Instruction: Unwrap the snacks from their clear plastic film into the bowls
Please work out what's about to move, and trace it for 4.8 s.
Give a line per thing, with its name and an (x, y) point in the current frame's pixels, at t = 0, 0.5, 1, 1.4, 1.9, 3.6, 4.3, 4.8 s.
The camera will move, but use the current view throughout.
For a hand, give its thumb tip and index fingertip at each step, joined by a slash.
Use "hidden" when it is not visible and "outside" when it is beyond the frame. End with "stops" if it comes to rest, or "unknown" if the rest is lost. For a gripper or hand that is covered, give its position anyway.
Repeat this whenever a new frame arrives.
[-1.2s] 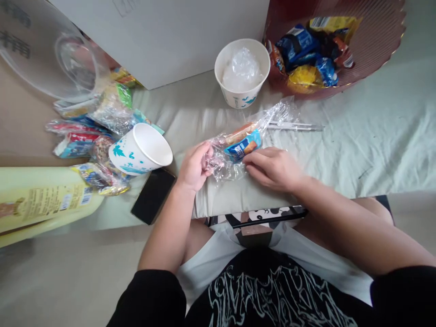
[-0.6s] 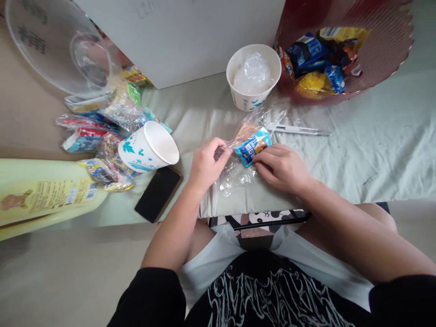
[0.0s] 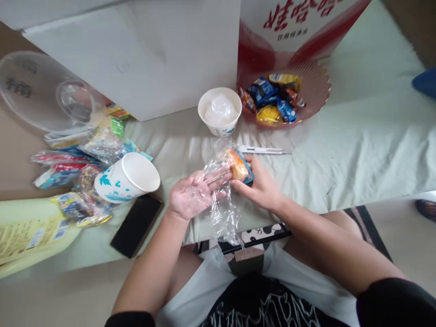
clear plastic film: (219, 193) (211, 177) (216, 178) (214, 177) (217, 184) (228, 193) (232, 196) (230, 191)
blue snack packet: (245, 168) (294, 101) (278, 79) stops
small golden pastry packet: (236, 166) (267, 116) (276, 105) (271, 93) stops
left hand: (194, 175)/(196, 185) (173, 160)/(173, 169) (177, 164)/(176, 172) (179, 165)/(180, 173) (183, 171)/(189, 191) (183, 161)/(187, 175) (187, 166)/(187, 173) (171, 159)/(175, 157)
right hand: (230, 180)/(238, 162) (280, 120)/(293, 91) (281, 128)/(276, 117) (271, 124)/(270, 101) (239, 180)/(236, 145) unknown

